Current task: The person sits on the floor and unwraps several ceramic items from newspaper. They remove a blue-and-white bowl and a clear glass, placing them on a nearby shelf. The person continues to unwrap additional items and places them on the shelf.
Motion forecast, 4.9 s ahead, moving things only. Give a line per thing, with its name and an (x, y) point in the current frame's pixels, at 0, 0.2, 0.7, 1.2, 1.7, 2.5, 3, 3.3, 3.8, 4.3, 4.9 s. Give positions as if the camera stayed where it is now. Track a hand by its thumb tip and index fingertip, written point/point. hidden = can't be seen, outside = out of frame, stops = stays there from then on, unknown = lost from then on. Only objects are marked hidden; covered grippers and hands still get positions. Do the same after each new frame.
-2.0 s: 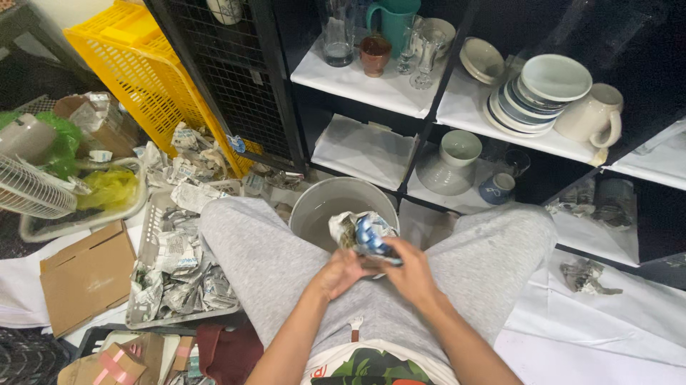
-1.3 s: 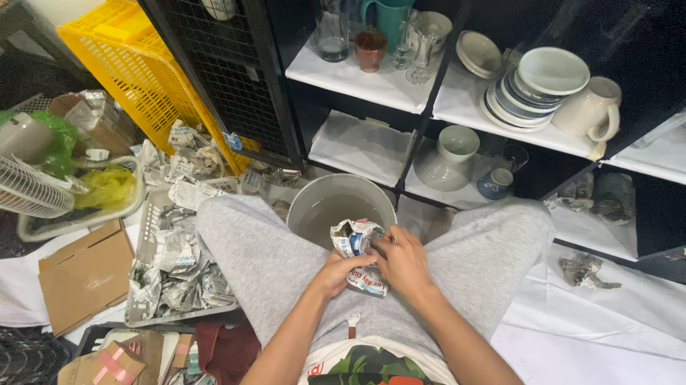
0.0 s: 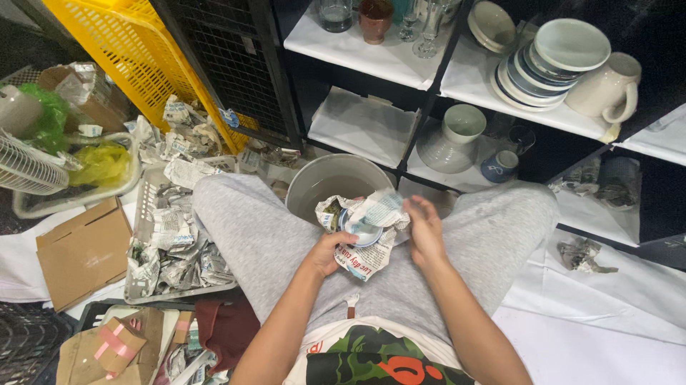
newspaper sheet with red headline and photo: (363, 232) (365, 242) (371, 244) (377, 226) (367, 206) (362, 221) (373, 229) stops
blue-and-white ceramic bowl: (361, 226) (365, 230) (366, 234) (361, 233) (363, 218) (393, 197) (442, 145) (485, 93) (479, 67) (482, 54) (481, 56)
left hand: (355, 240)/(362, 209) (359, 244)/(366, 213) (356, 239)/(367, 227) (350, 248)/(361, 230) (356, 227)/(361, 215) (351, 216)/(357, 204) (360, 221)/(364, 215) (361, 224)/(365, 218) stops
right hand: (406, 204)/(411, 198) (390, 218)/(403, 192) (398, 210)/(400, 203) (406, 186)/(416, 184) (373, 221)/(381, 205) (407, 194)/(409, 191) (453, 158)/(449, 153) (489, 104)/(476, 110) (486, 75)/(471, 85) (487, 83)/(478, 81) (467, 121)/(459, 113)

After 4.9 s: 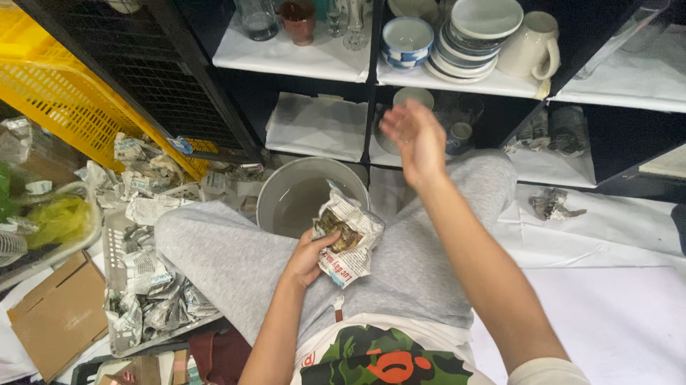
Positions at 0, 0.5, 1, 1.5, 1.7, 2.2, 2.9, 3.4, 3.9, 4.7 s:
newspaper sheet with red headline and photo: (346, 234) (335, 215) (343, 198) (336, 217) (336, 220) (346, 229) (336, 236) (337, 232) (348, 228) (347, 228)
left hand: (337, 234)/(342, 225) (326, 226)/(323, 215) (318, 207)/(300, 173) (312, 226)/(304, 200) (304, 229)/(300, 216) (312, 224)/(303, 212) (329, 234)/(330, 222) (332, 230)/(332, 220) (327, 229)/(315, 220) (331, 234)/(334, 226)
right hand: (414, 108)/(406, 101) (371, 201)/(353, 208) (366, 197)/(367, 177) (362, 229)/(356, 190) (374, 219)/(368, 195) (373, 200)/(374, 195) (352, 235)/(341, 218) (356, 222)/(349, 205) (359, 221)/(354, 217) (362, 222)/(360, 214)

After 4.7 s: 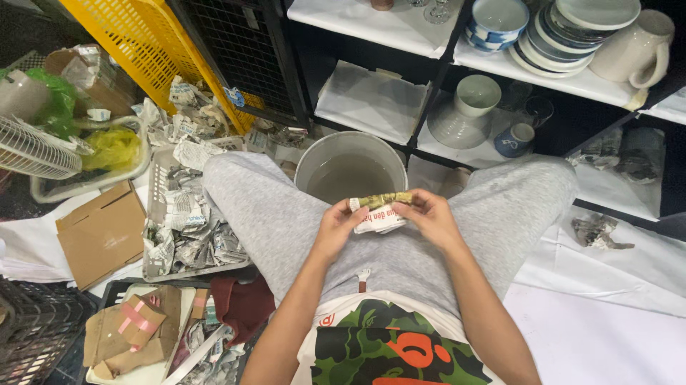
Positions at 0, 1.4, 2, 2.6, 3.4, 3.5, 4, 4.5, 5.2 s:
newspaper sheet with red headline and photo: (381, 211) (366, 222) (238, 251) (244, 248) hidden hidden hidden hidden hidden
newspaper sheet with blue headline: (640, 156) (640, 156) (640, 156) (640, 156) (640, 156) (640, 156) (640, 156) (615, 174) (646, 175)
left hand: (364, 213)/(367, 206) (356, 224)/(358, 213) (237, 253)/(236, 248) (256, 246)/(250, 246) (239, 177)/(237, 168) (320, 166)/(320, 153) (568, 243)/(585, 197) (560, 236)/(576, 192) (547, 236)/(562, 195)
right hand: (397, 207)/(396, 199) (374, 220)/(371, 211) (261, 278)/(249, 274) (246, 288)/(237, 283) (414, 207)/(395, 198) (449, 197)/(436, 188) (626, 176)/(640, 178) (591, 165)/(614, 181) (640, 188)/(618, 193)

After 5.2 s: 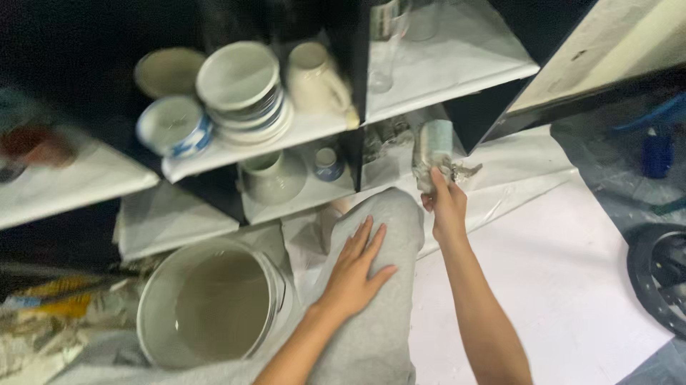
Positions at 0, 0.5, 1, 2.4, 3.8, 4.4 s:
newspaper sheet with blue headline: (433, 154) (248, 325) (239, 352) (257, 365) (250, 344) (254, 341)
left hand: (395, 271)/(383, 225) (225, 349)/(249, 306) (230, 358)/(229, 333) (205, 365)/(229, 344) (232, 350)/(221, 331) (245, 343)/(239, 327)
right hand: (435, 170)/(427, 178) (286, 323)/(281, 324) (264, 334)/(261, 341) (277, 335)/(279, 310) (280, 309)/(279, 310) (276, 321)/(277, 301)

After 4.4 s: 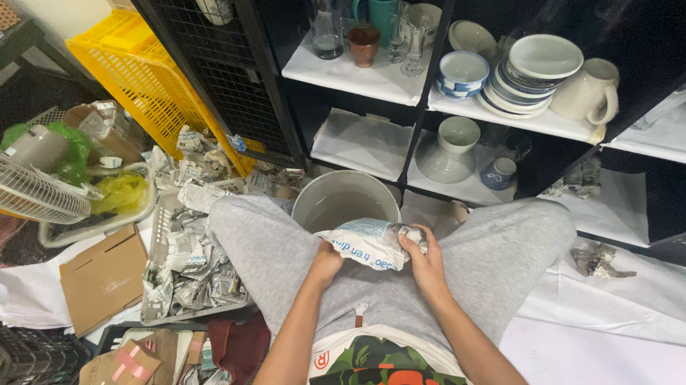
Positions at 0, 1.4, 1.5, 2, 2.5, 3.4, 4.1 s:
newspaper sheet with blue headline: (371, 244) (381, 238) (383, 235) (375, 247) (381, 230) (380, 227) (375, 226)
left hand: (350, 248)/(350, 235) (340, 231)/(339, 240) (340, 234)/(346, 236) (351, 250)/(352, 237) (344, 247)/(346, 244) (339, 240)/(335, 226) (332, 232)/(329, 215)
right hand: (403, 238)/(406, 228) (417, 231)/(411, 229) (418, 228)/(412, 228) (408, 235)/(403, 239) (420, 224)/(411, 238) stops

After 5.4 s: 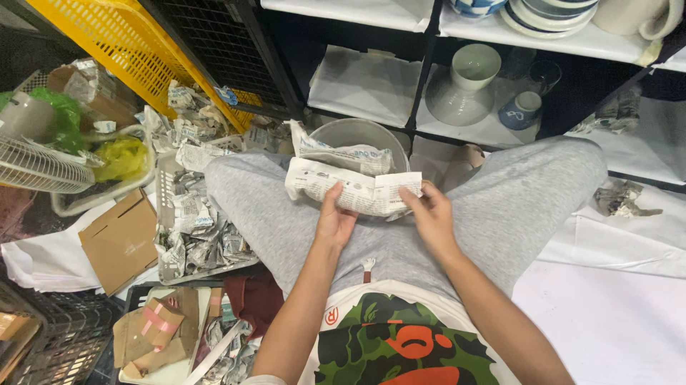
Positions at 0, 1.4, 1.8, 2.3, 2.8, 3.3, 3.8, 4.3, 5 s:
newspaper sheet with blue headline: (349, 178) (337, 183) (331, 192) (351, 185) (348, 183) (355, 177) (360, 188) (363, 193) (366, 187)
clear drinking glass: hidden (363, 174) (361, 179) (359, 185) (355, 183) (367, 187) (401, 130) outside outside
left hand: (338, 186)/(343, 177) (324, 183)/(332, 175) (308, 180)/(325, 172) (325, 185)/(344, 177) (322, 188)/(343, 177) (328, 185)/(346, 175) (337, 185)/(347, 176) (343, 190)/(347, 179) (344, 191)/(349, 181)
right hand: (401, 194)/(399, 189) (407, 225)/(400, 217) (389, 245)/(387, 243) (373, 218)/(377, 202) (358, 236)/(371, 194) (369, 225)/(374, 192) (379, 159)/(402, 121) (359, 23)/outside outside

